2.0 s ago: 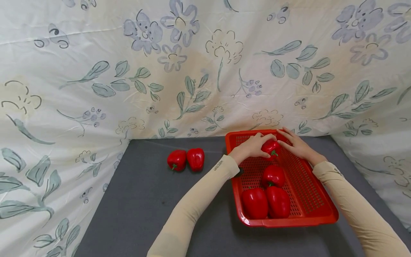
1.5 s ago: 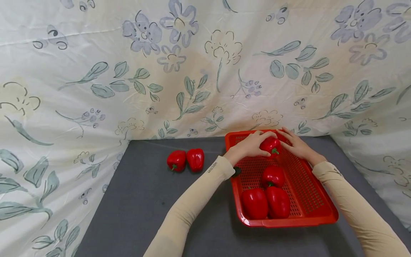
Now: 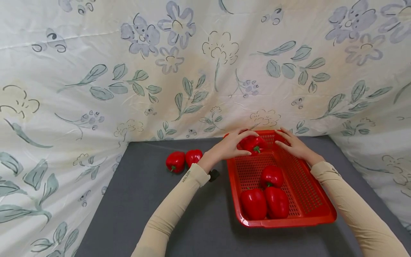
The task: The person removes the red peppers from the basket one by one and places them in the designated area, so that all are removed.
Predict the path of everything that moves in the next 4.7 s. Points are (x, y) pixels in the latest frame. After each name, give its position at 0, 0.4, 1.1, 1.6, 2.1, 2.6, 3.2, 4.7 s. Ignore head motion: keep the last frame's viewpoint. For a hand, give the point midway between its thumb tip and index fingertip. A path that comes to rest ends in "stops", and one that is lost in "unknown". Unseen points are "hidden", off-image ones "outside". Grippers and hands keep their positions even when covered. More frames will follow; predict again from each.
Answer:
red bell pepper: (253, 144) (247, 143) (232, 136) (223, 137) (215, 139) (212, 144) (210, 152) (211, 160)
left hand: (256, 145) (249, 144) (235, 138) (225, 139) (218, 140) (214, 144) (214, 152) (214, 160)

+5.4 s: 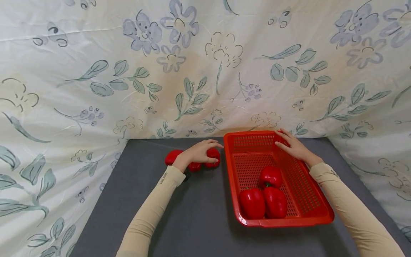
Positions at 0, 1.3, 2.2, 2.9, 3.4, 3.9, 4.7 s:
red bell pepper: (252, 203) (252, 203) (252, 203) (253, 205) (254, 205) (255, 205) (254, 194)
left hand: (221, 155) (253, 176) (261, 202) (260, 206) (258, 206) (258, 205) (259, 194)

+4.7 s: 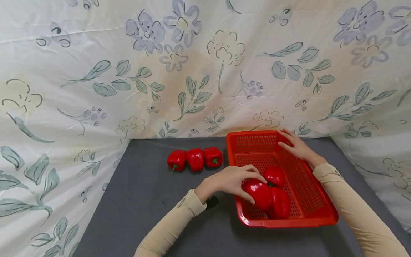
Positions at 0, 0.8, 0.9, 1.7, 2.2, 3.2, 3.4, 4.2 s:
red bell pepper: (257, 194) (250, 184) (248, 183) (235, 177) (223, 177) (213, 185) (210, 186) (193, 184)
left hand: (262, 194) (253, 183) (251, 182) (236, 177) (224, 176) (214, 184) (211, 185) (195, 183)

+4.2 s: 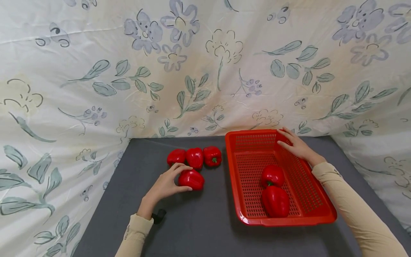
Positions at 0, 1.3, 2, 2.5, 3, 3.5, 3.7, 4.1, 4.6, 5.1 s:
red bell pepper: (191, 180) (170, 177) (171, 176) (171, 180) stops
left hand: (193, 180) (172, 174) (172, 174) (172, 172) (176, 169) (186, 164) (190, 164) (201, 161) (215, 161) (230, 162)

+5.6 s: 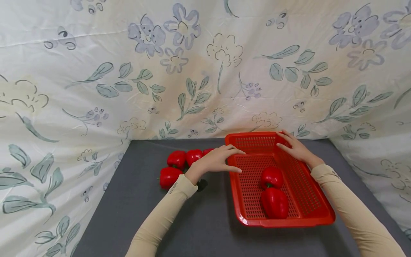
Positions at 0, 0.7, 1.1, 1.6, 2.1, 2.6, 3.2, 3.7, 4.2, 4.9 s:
left hand: (245, 163) (267, 162) (276, 162) (282, 167) (283, 175) (282, 178) (280, 179) (281, 179) (281, 178) (281, 175)

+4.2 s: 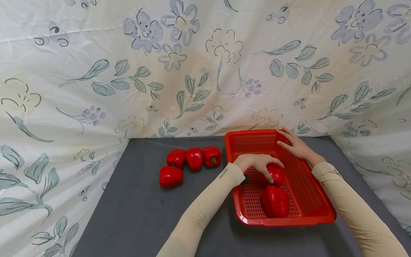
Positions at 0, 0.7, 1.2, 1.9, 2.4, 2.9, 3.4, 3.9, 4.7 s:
red bell pepper: (274, 174) (275, 172) (275, 171) (271, 168) (263, 166) (254, 163) (249, 160) (241, 155) (225, 158)
left hand: (281, 176) (280, 173) (281, 172) (275, 169) (268, 166) (259, 163) (253, 160) (246, 156) (228, 159)

